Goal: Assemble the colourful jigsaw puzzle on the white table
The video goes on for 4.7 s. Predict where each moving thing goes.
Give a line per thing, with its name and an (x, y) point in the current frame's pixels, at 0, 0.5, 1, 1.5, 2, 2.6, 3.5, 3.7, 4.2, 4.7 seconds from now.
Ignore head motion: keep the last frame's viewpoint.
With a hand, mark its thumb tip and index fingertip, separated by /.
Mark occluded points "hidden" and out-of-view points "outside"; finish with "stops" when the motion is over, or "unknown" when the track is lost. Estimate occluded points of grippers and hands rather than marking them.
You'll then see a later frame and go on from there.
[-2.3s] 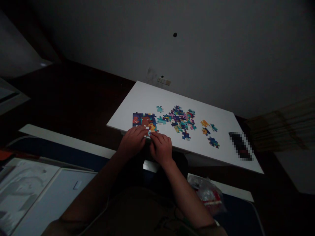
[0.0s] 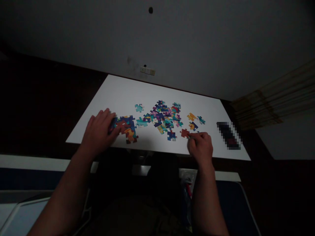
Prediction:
right hand: (192, 138)/(185, 135) (172, 139)/(171, 130) (173, 140)/(171, 134) (173, 138)/(173, 131) (182, 133)/(177, 132) (166, 128)/(165, 120) (156, 138)/(152, 131) (165, 136)/(163, 127) (168, 125)/(171, 117) (159, 123)/(160, 116)

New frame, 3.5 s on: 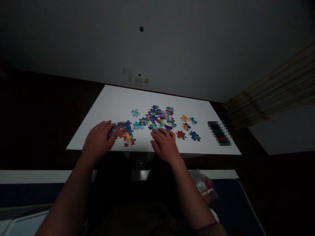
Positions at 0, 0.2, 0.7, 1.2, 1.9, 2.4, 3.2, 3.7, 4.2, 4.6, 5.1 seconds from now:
right hand: (153, 140)/(148, 134) (161, 137)/(159, 130) (163, 127)/(165, 120) (155, 126)/(156, 120) (145, 126)/(146, 120) (152, 128)/(150, 124) (166, 130)/(162, 129) (169, 133)/(161, 128) stops

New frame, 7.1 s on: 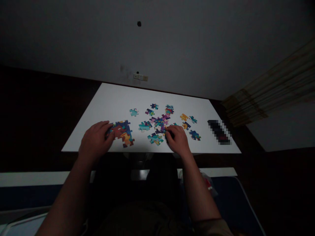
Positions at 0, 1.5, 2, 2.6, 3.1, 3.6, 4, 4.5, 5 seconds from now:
right hand: (166, 132)/(162, 132) (166, 131)/(162, 131) (166, 132)/(163, 131) (166, 132)/(163, 131) (166, 132)/(162, 131) (160, 136)/(156, 129) (162, 134)/(158, 133) stops

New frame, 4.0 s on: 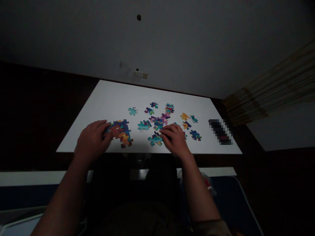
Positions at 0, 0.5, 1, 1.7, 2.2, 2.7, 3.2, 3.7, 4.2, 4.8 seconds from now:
teal and navy patterned puzzle piece: hidden hidden hidden hidden (158, 122) (158, 122) (158, 122) (171, 127) (173, 127) (191, 128)
left hand: (111, 131)/(111, 125) (110, 132)/(112, 124) (110, 131)/(112, 125) (104, 129)/(108, 121) (100, 132)/(106, 124) (103, 131)/(108, 129) stops
right hand: (162, 134)/(158, 132) (163, 134)/(160, 129) (164, 134)/(158, 130) (165, 133)/(161, 130) (163, 134)/(159, 129) (164, 132)/(159, 127) (166, 132)/(161, 128) (174, 127)/(175, 128) (179, 125)/(183, 128) (195, 129)/(199, 131)

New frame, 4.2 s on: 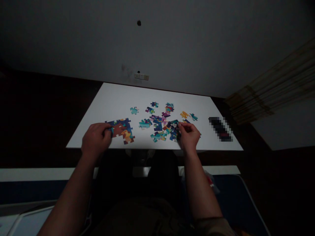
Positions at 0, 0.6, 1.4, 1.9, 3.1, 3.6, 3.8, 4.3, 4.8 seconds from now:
red and blue puzzle piece: (169, 109) (169, 109) (169, 109) (169, 109) hidden (171, 115) (172, 115) (171, 116) (176, 110)
teal and orange puzzle piece: (170, 106) (170, 106) (170, 106) (170, 106) (169, 107) (172, 112) (179, 107) hidden hidden
teal and navy patterned puzzle piece: (173, 125) (190, 125) hidden hidden hidden hidden hidden hidden hidden
left hand: (108, 129)/(111, 128) (109, 130)/(113, 127) (117, 132)/(120, 124) (116, 133)/(118, 124) (116, 132)/(117, 125) (116, 132)/(118, 125) (115, 132)/(118, 125) (115, 132)/(118, 125) (108, 131)/(112, 122)
right hand: (179, 122)/(182, 126) (194, 126)/(198, 128) (182, 130)/(178, 127) (172, 134)/(169, 129) (170, 112)/(165, 106) (174, 113)/(171, 110) (181, 109)/(177, 107) (172, 118)/(172, 115) (177, 111)/(173, 109)

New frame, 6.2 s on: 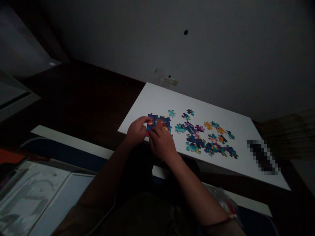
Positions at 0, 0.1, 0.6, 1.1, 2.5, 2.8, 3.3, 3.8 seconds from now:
left hand: (145, 128)/(152, 121) (145, 128)/(152, 121) (153, 129)/(155, 121) stops
right hand: (150, 138)/(144, 136) (150, 137)/(145, 136) (166, 145)/(161, 138) (228, 149)/(222, 144) (211, 132)/(207, 129) (211, 145)/(208, 148) (209, 145)/(205, 147) (212, 145)/(213, 146)

